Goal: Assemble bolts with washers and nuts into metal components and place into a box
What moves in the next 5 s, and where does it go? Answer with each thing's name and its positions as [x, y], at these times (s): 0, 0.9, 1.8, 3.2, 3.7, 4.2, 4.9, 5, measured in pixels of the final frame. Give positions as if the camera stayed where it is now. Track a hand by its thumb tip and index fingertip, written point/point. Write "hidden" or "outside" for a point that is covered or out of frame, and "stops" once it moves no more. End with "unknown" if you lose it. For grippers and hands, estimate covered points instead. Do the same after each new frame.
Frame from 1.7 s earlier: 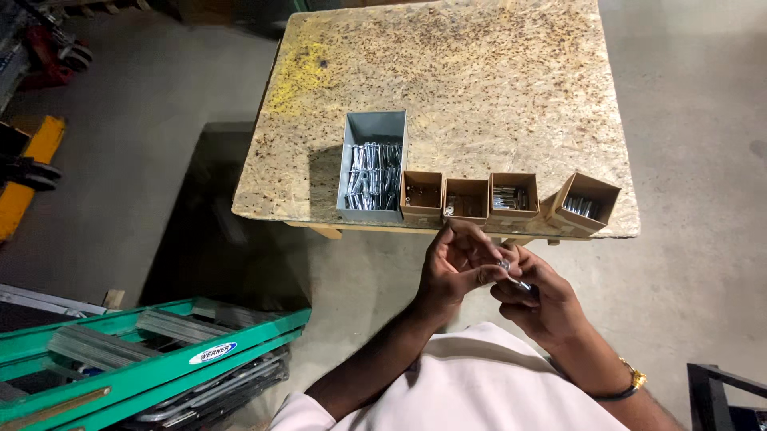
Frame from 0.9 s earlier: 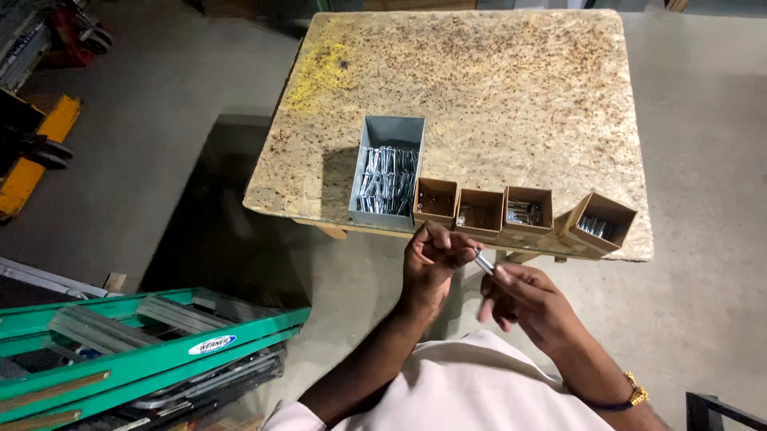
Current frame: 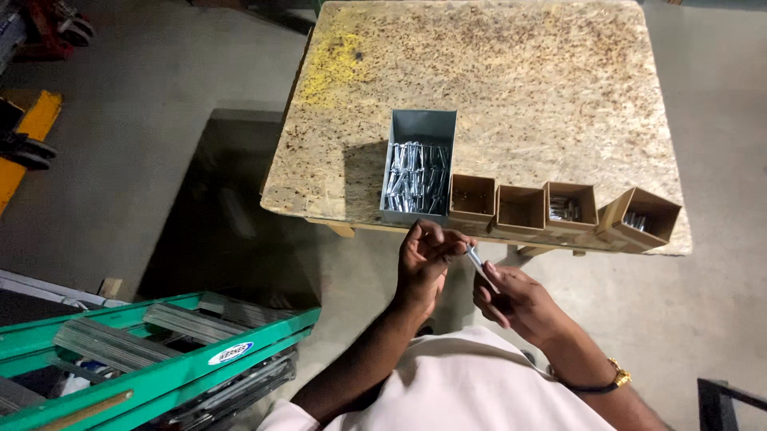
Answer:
silver bolt assembly with sleeve and nut: [479, 266] [403, 166] hidden hidden hidden hidden hidden hidden
silver bolt: hidden hidden hidden [676, 330] [667, 323] [587, 278] [552, 295] [547, 292]
silver metal sleeve: hidden hidden hidden hidden [618, 225] [567, 263] [547, 289] [544, 292]
left hand: [465, 244]/[442, 238] [411, 175]/[405, 164] [501, 280]/[499, 280] [551, 218]/[557, 214] [628, 224]/[623, 202] [572, 276]/[571, 250] [575, 325]/[601, 268] [590, 334]/[606, 267]
right hand: [486, 262]/[482, 298] [573, 290]/[565, 287] [611, 219]/[618, 214] [677, 320]/[659, 307] [664, 324]/[654, 314] [586, 278]/[585, 268] [549, 291]/[537, 292] [555, 298]/[543, 293]

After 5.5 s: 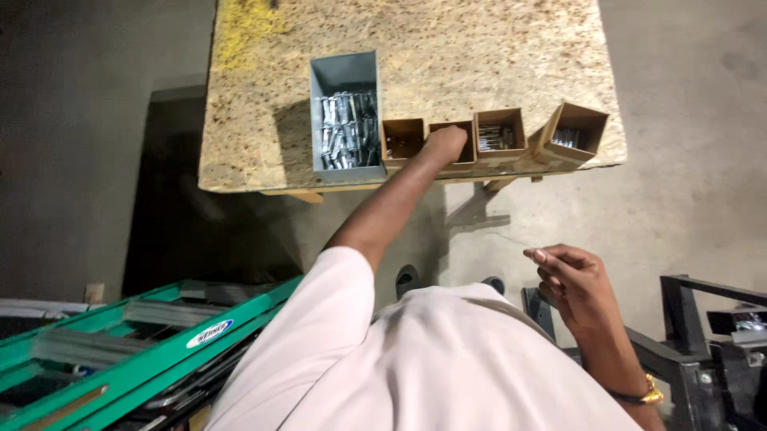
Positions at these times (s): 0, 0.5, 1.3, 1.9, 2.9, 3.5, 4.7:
silver bolt: [539, 257] [572, 255] [481, 209] [475, 212] [485, 203] [525, 214] [575, 255]
left hand: [457, 147]/[459, 148] [452, 148]/[450, 150] [465, 209]/[468, 204] [457, 220]/[467, 213] [480, 210]/[479, 203] [434, 151]/[434, 148] [402, 148]/[407, 150]
right hand: [535, 255]/[530, 252] [572, 252]/[564, 251] [481, 207]/[469, 196] [477, 209]/[459, 198] [488, 202]/[471, 183] [524, 214]/[515, 205] [570, 255]/[560, 251]

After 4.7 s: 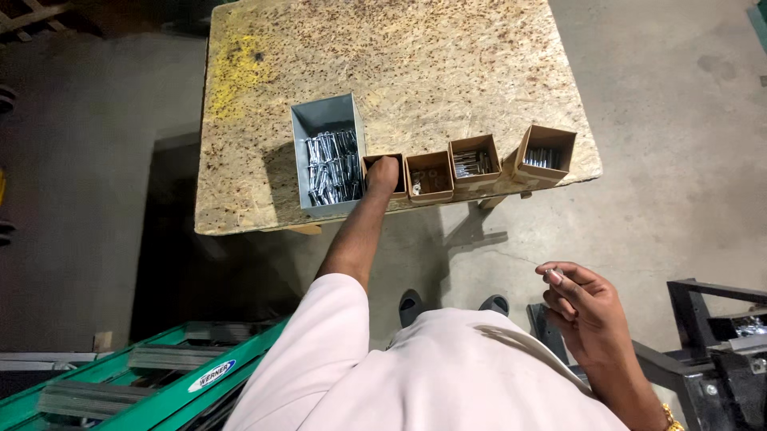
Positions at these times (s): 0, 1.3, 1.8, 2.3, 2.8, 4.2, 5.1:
silver bolt: [554, 275] [435, 278] [438, 276] [452, 282] [455, 285] [433, 247] [431, 247]
silver metal sleeve: hidden hidden hidden hidden [456, 286] [438, 250] [436, 249]
small hex nut: hidden [414, 284] [417, 281] [426, 282] [435, 283] [420, 242] [418, 243]
left hand: [390, 178]/[395, 180] [418, 294]/[414, 283] [425, 290]/[420, 276] [442, 298]/[439, 283] [438, 291]/[433, 274] [406, 246]/[404, 212] [411, 246]/[400, 214]
right hand: [549, 276]/[540, 272] [431, 284]/[440, 285] [435, 279]/[443, 279] [445, 283]/[446, 282] [453, 272]/[452, 279] [435, 245]/[441, 238] [435, 246]/[443, 241]

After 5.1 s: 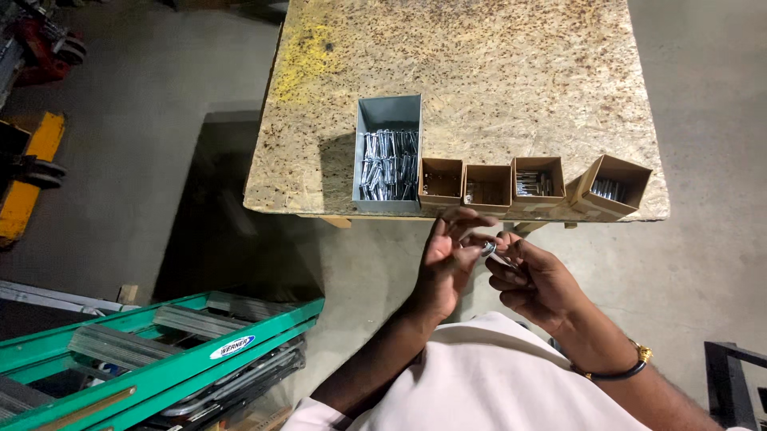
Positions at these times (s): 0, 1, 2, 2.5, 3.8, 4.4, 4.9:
silver bolt: [496, 254] [469, 237] [408, 182] [401, 177] hidden hidden hidden
silver metal sleeve: [499, 256] [469, 237] [410, 182] [404, 176] hidden hidden hidden
small hex nut: [487, 247] [450, 227] hidden hidden hidden hidden hidden
left hand: [481, 248]/[470, 215] [454, 226]/[431, 211] [400, 188]/[387, 185] [393, 179]/[384, 179] [468, 218]/[466, 218] [470, 241]/[470, 239] [466, 237]/[466, 234]
right hand: [499, 254]/[507, 250] [486, 249]/[469, 240] outside/[650, 393] [547, 421]/[563, 415] [619, 190]/[615, 188] [592, 173]/[596, 181] [595, 175]/[600, 178]

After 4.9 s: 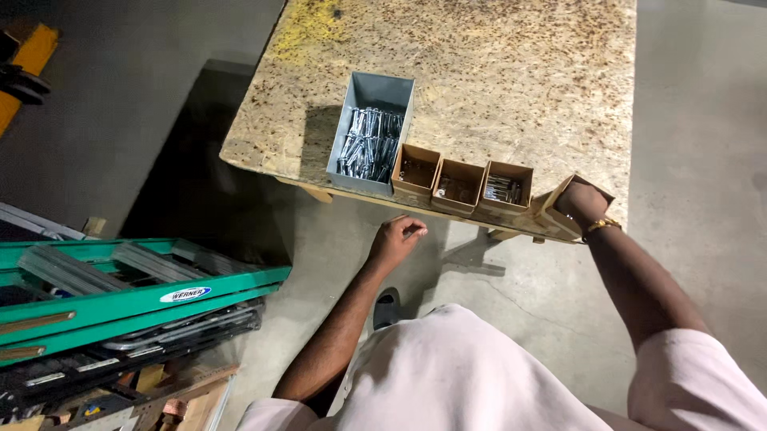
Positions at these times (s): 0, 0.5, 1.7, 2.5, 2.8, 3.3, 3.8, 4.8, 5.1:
silver bolt: hidden [594, 201] [522, 248] [438, 243] [465, 253] [513, 274] [520, 298] [527, 314] [511, 296]
silver metal sleeve: hidden hidden [489, 212] [434, 240] [455, 258] [489, 286] [522, 314] [529, 329] [513, 311]
left hand: [423, 230]/[424, 228] [474, 212]/[474, 209] [481, 197]/[476, 189] [428, 249]/[424, 231] [452, 207]/[454, 206] [459, 190]/[457, 194] [465, 187]/[464, 191] [467, 179]/[467, 185] [484, 204]/[484, 201]
right hand: [561, 195]/[566, 199] [592, 197]/[608, 196] [522, 250]/[522, 244] [433, 238]/[431, 226] [464, 252]/[464, 246] [509, 271]/[510, 272] [517, 291]/[518, 288] [524, 307]/[524, 303] [509, 288]/[505, 287]

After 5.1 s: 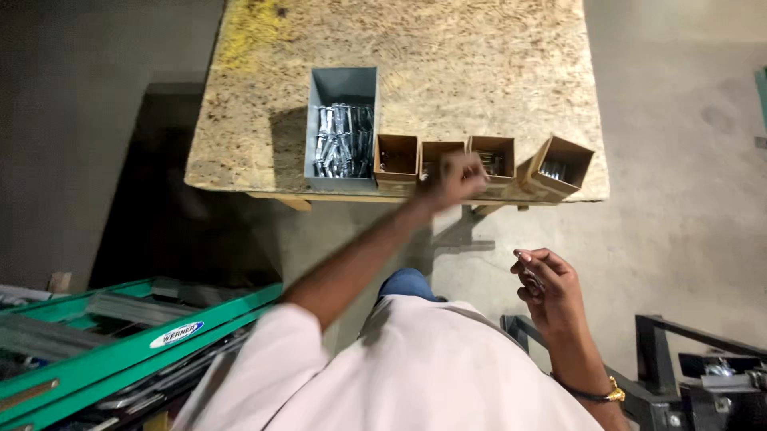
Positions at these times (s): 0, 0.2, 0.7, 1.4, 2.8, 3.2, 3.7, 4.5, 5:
silver bolt: [526, 263] [511, 252] [514, 268] [519, 273] [499, 252] [474, 259] [477, 259] [489, 261] [497, 257]
silver metal sleeve: [531, 278] [527, 276] [516, 270] hidden hidden hidden [479, 260] [491, 262] [500, 260]
small metal washer: hidden [501, 246] [504, 259] hidden [497, 252] [470, 259] [469, 255] [480, 257] [486, 253]
small hex nut: hidden hidden hidden hidden [462, 224] [460, 255] [462, 251] [476, 255] [482, 252]
left hand: [478, 178]/[478, 175] [498, 246]/[493, 243] [502, 268]/[497, 265] [403, 152]/[405, 146] [461, 232]/[459, 219] [461, 262]/[457, 248] [462, 255]/[463, 245] [476, 260]/[478, 246] [473, 260]/[479, 217]
right hand: [523, 256]/[518, 255] [508, 252]/[506, 246] [517, 250]/[503, 244] [529, 273]/[526, 268] [503, 246]/[499, 244] [471, 254]/[474, 247] [474, 245]/[468, 240] [482, 252]/[489, 250] [491, 247]/[502, 246]

